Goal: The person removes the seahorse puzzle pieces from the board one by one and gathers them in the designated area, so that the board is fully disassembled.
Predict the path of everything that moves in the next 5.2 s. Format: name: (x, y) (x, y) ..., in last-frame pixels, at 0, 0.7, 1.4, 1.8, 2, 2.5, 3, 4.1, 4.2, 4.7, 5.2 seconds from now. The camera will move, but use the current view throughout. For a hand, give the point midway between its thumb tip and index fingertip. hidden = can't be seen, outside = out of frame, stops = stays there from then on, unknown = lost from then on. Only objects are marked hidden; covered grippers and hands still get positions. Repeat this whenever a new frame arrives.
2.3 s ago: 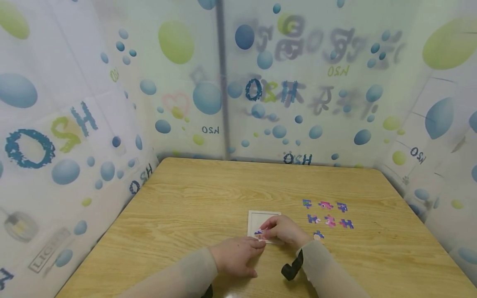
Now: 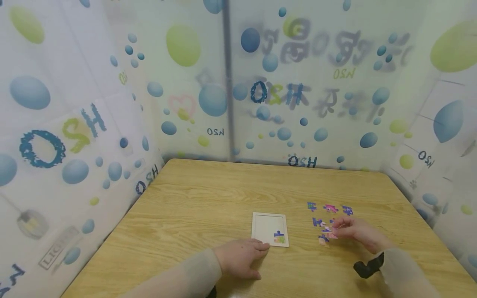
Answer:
pink and purple puzzle piece: (329, 233) (341, 242) stops
right hand: (329, 232) (341, 241) (312, 228) (282, 228) (275, 232) stops

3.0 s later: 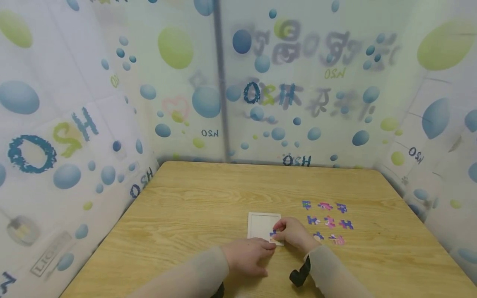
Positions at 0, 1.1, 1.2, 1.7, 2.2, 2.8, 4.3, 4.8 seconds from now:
blue and yellow-green puzzle piece: (274, 236) (275, 235) (275, 235) (275, 235) (275, 234) (275, 231) (326, 223) (340, 225)
right hand: (270, 234) (271, 234) (271, 234) (271, 234) (271, 233) (271, 229) (321, 220) (336, 222)

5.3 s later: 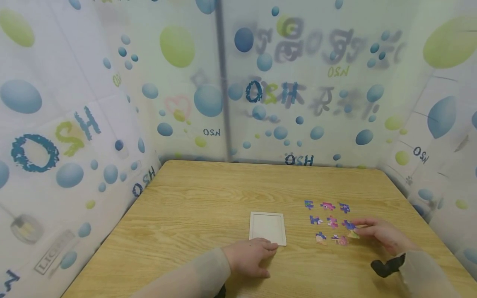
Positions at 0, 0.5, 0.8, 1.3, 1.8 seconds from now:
right hand: (348, 228) (353, 234) (355, 235) (355, 237) unknown

